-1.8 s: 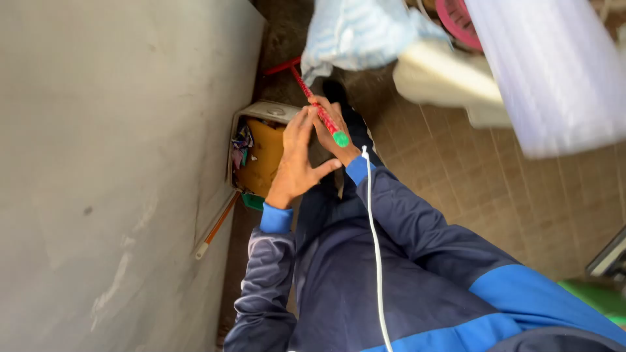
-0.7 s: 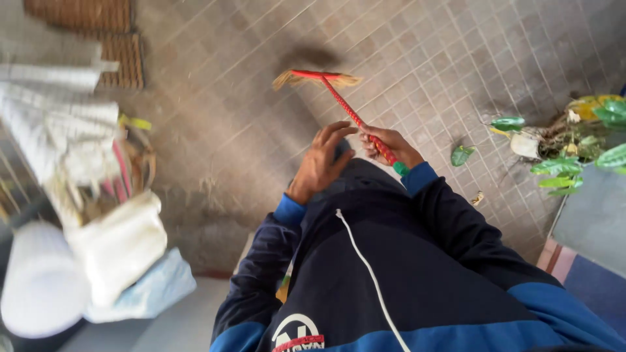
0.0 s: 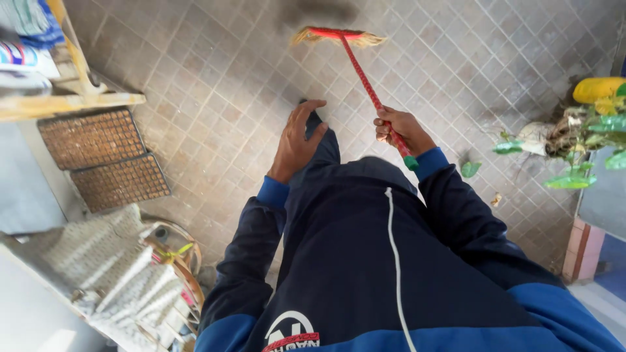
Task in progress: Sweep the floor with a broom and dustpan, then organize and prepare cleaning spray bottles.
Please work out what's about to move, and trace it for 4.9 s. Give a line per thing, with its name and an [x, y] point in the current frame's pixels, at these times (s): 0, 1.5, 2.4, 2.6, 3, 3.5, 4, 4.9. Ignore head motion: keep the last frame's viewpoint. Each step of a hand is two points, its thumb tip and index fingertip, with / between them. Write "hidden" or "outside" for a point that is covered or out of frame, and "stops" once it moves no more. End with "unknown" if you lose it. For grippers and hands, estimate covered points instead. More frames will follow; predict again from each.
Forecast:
red broom with patterned handle: [365, 81] outside outside outside outside outside outside outside
left hand: [325, 127]/[323, 104] outside outside outside outside outside outside outside
right hand: [379, 113]/[379, 113] outside outside outside outside outside outside outside

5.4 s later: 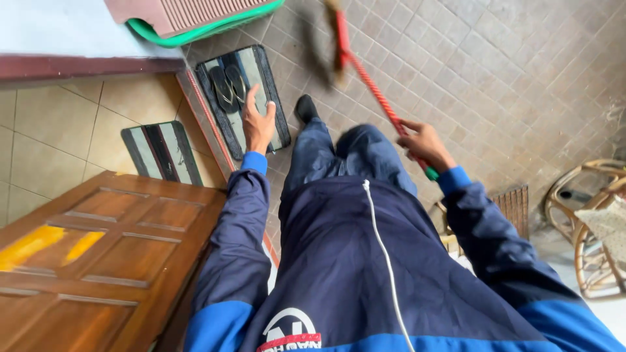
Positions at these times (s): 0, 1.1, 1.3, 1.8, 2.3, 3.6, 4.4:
red broom with patterned handle: [374, 90] outside outside outside outside outside outside
left hand: [272, 103]/[256, 85] outside outside outside outside outside outside
right hand: [400, 140]/[397, 121] outside outside outside outside outside outside

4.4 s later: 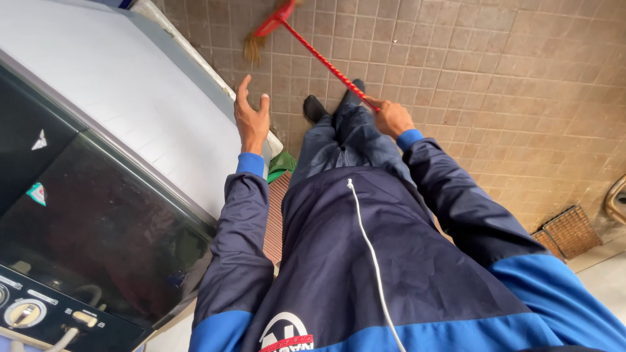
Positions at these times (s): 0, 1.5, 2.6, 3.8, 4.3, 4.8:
red broom with patterned handle: [325, 63] outside [502, 29] outside outside outside
left hand: [266, 97]/[249, 77] outside outside outside outside outside
right hand: [376, 114]/[367, 97] [410, 53]/[411, 40] [495, 90]/[493, 80] outside outside outside

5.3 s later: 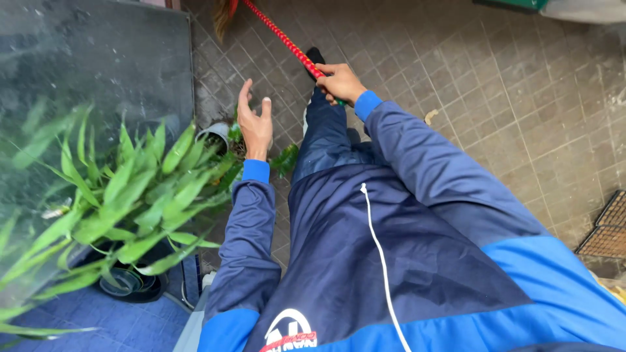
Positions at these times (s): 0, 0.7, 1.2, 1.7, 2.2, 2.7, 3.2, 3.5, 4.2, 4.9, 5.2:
red broom with patterned handle: [281, 36] outside outside outside outside outside [434, 52] [492, 12] [467, 85] [456, 80] [450, 128]
left hand: [267, 100]/[248, 80] outside outside outside outside outside outside outside outside outside outside
right hand: [319, 80]/[314, 63] [376, 35]/[378, 16] outside [365, 24]/[370, 21] [366, 49]/[378, 12] [391, 54]/[402, 21] [417, 149]/[430, 126] [481, 65]/[491, 37] [461, 171]/[467, 150] [436, 164]/[445, 139] [408, 199]/[427, 184]

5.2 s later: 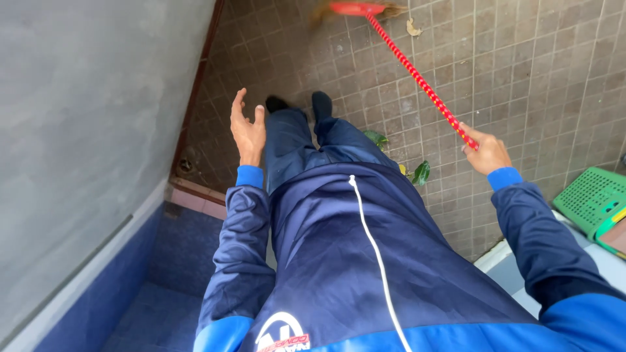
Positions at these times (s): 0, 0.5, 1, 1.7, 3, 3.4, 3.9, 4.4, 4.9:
red broom with patterned handle: [415, 74] [369, 108] [348, 96] [444, 142] [419, 67] outside outside outside outside
left hand: [260, 108]/[242, 90] [277, 12]/outside outside outside outside outside outside outside outside
right hand: [465, 148]/[461, 123] [402, 179]/[402, 155] [350, 159]/[357, 146] [407, 172]/[425, 168] [393, 136]/[404, 125] outside outside outside outside

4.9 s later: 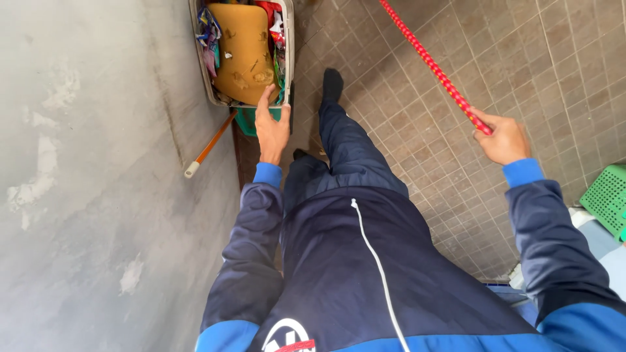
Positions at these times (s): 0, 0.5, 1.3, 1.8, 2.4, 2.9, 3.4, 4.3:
red broom with patterned handle: [426, 57] [410, 11] [400, 117] [437, 68] [482, 102] outside outside outside
left hand: [287, 106]/[271, 85] [276, 124]/[259, 104] [269, 146]/[256, 126] [307, 106]/[297, 82] [430, 45]/[437, 16] outside outside outside/[621, 41]
right hand: [471, 131]/[467, 107] [403, 17]/[408, 2] [421, 197]/[426, 178] [436, 122]/[444, 102] [459, 195]/[472, 181] outside outside outside

